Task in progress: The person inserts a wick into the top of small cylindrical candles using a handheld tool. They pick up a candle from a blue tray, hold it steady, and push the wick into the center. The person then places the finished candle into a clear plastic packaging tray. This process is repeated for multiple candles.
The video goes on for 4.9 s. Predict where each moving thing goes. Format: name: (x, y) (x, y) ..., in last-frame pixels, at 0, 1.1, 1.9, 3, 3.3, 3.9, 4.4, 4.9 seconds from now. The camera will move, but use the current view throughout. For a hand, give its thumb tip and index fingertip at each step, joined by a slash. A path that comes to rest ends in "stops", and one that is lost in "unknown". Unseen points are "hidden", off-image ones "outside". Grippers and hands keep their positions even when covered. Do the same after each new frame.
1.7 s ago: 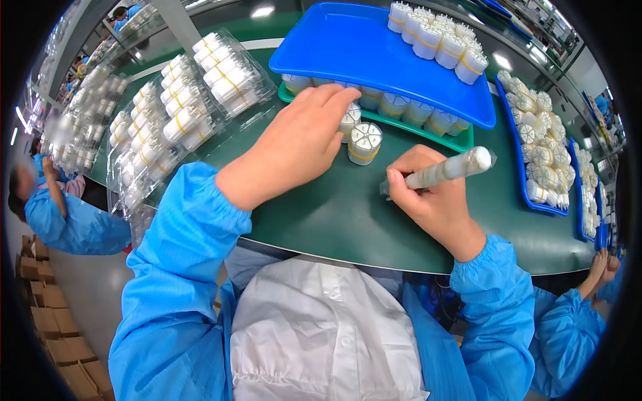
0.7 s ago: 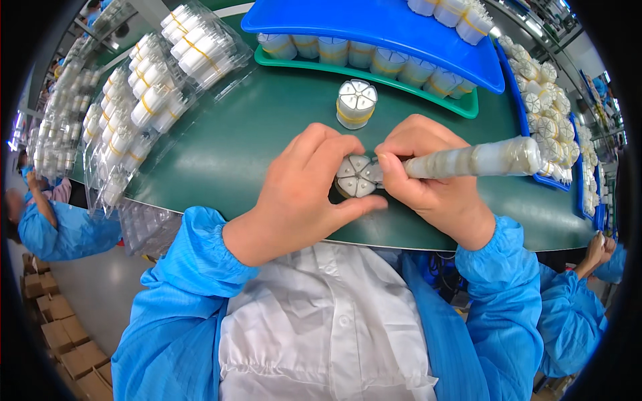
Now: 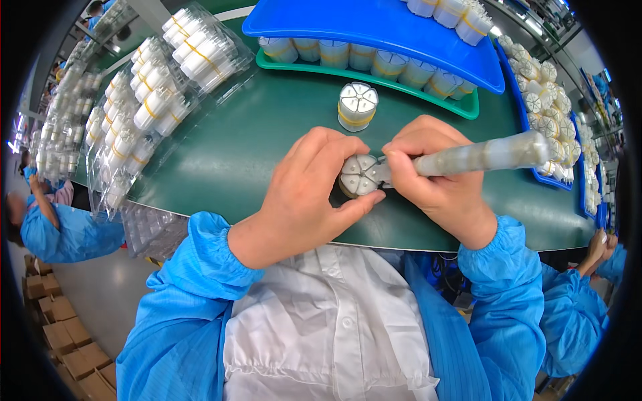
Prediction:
tape-wrapped handheld tool: (459, 159) (473, 148) (473, 128) (482, 125) (466, 136) stops
white cylinder with yellow band: (360, 176) (361, 173) (263, 118) stops
white cylinder with yellow band: (357, 106) (357, 106) (357, 106) (375, 153) (377, 156) (375, 156) stops
left hand: (355, 189)/(362, 144) (356, 192)/(365, 133) (279, 126)/(263, 86) (375, 171)/(384, 122) (373, 170)/(382, 118) (370, 170)/(377, 113) (370, 174)/(377, 116) (379, 182)/(388, 125)
right hand: (388, 153)/(395, 153) (395, 148)/(402, 148) (408, 125)/(410, 131) (411, 124)/(417, 131) (401, 133)/(407, 135) (403, 134)/(409, 141) stops

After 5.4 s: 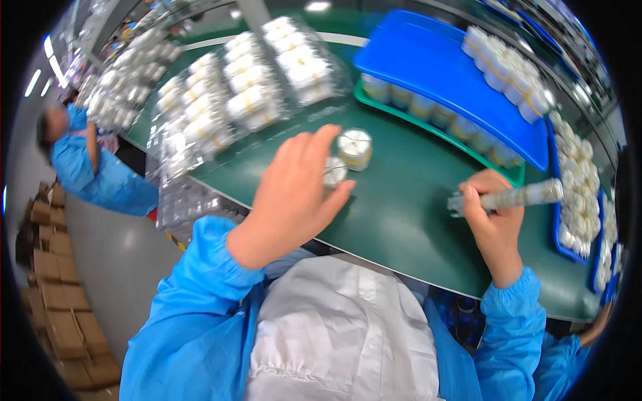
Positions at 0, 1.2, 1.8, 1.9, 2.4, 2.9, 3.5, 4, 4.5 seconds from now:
tape-wrapped handheld tool: (505, 199) (499, 200) (458, 213) (456, 217) (528, 189) (517, 195) stops
white cylinder with yellow band: (499, 75) (499, 75) (499, 75) (502, 73) (469, 119) (437, 202) stops
left hand: (348, 185)/(345, 130) (172, 96)/(175, 100) (495, 70)/(492, 47) (503, 77)/(499, 51) (464, 136)/(475, 90) (430, 215)/(456, 182) (432, 214)/(451, 166) (432, 210)/(453, 168) (430, 208)/(451, 169)
right hand: (466, 189)/(468, 194) (463, 191)/(465, 195) (437, 204)/(449, 204) (436, 206)/(449, 205) (482, 176)/(484, 181) (469, 183)/(472, 187) (473, 182)/(474, 188) (475, 179)/(476, 185) (470, 182)/(471, 187)

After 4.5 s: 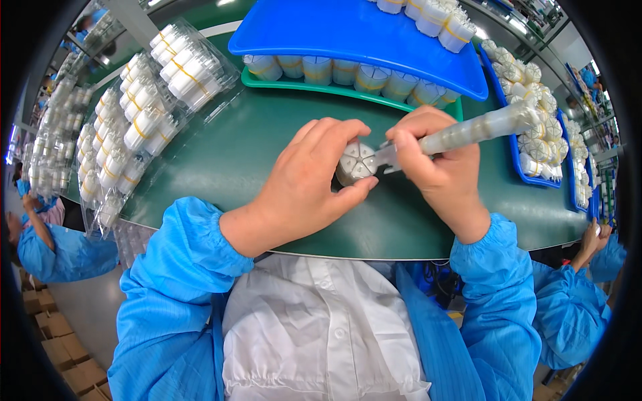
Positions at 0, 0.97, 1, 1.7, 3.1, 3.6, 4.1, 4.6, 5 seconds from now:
tape-wrapped handheld tool: (457, 135) (447, 136) (445, 135) (437, 145) (428, 141) (425, 148) (411, 149) (175, 290) (174, 262)
white cylinder with yellow band: (356, 164) (355, 166) (355, 165) (83, 191) hidden hidden hidden hidden hidden
clear plastic packaging tray: hidden hidden hidden hidden hidden (143, 233) (102, 264) (168, 321) (183, 334)
clear plastic packaging tray: hidden hidden hidden hidden hidden (144, 235) (101, 267) (168, 318) (185, 329)
left hand: (354, 178)/(364, 128) (364, 188)/(370, 140) (364, 188)/(369, 141) (98, 205)/(77, 174) (160, 223)/(160, 228) (161, 225)/(160, 232) (92, 266)/(101, 278) (137, 298)/(150, 296) (175, 308)/(176, 279)
right hand: (390, 136)/(393, 142) (380, 141)/(384, 143) (384, 138)/(388, 141) (392, 147)/(396, 152) (389, 145)/(393, 151) (382, 149)/(387, 153) (369, 162)/(374, 165) (186, 319)/(183, 306) (174, 304)/(185, 297)

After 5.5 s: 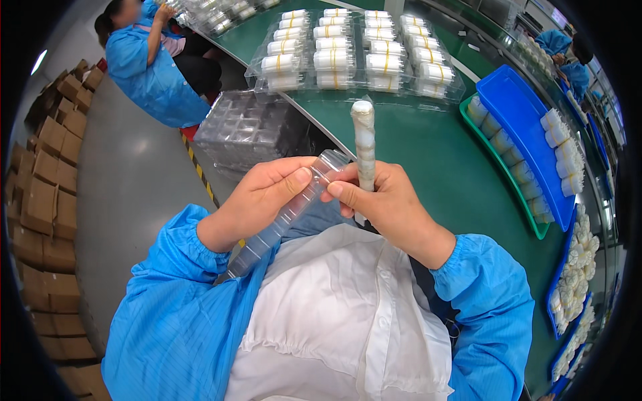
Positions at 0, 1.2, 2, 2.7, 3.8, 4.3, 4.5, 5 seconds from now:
tape-wrapped handheld tool: (365, 160) (364, 177) (369, 174) (357, 165) (506, 206) (483, 225) (513, 239) (572, 168)
clear plastic packaging tray: (289, 216) (294, 203) (289, 199) (161, 168) (409, 36) (415, 22) stops
clear plastic packaging tray: (285, 213) (142, 113) (239, 127) (269, 115) (269, 115) hidden hidden hidden
left hand: (311, 172)/(338, 164) (141, 114)/(143, 113) (287, 137)/(285, 135) (129, 217)/(136, 145) (491, 75)/(496, 54) (548, 148)/(569, 126) (548, 153)/(563, 132) (547, 158)/(567, 136)
right hand: (330, 185)/(326, 184) (334, 200)/(328, 206) (338, 204)/(331, 209) (333, 190)/(321, 194) (491, 206)/(496, 201) (485, 215)/(497, 211) (520, 217)/(531, 209) (560, 182)/(577, 166)

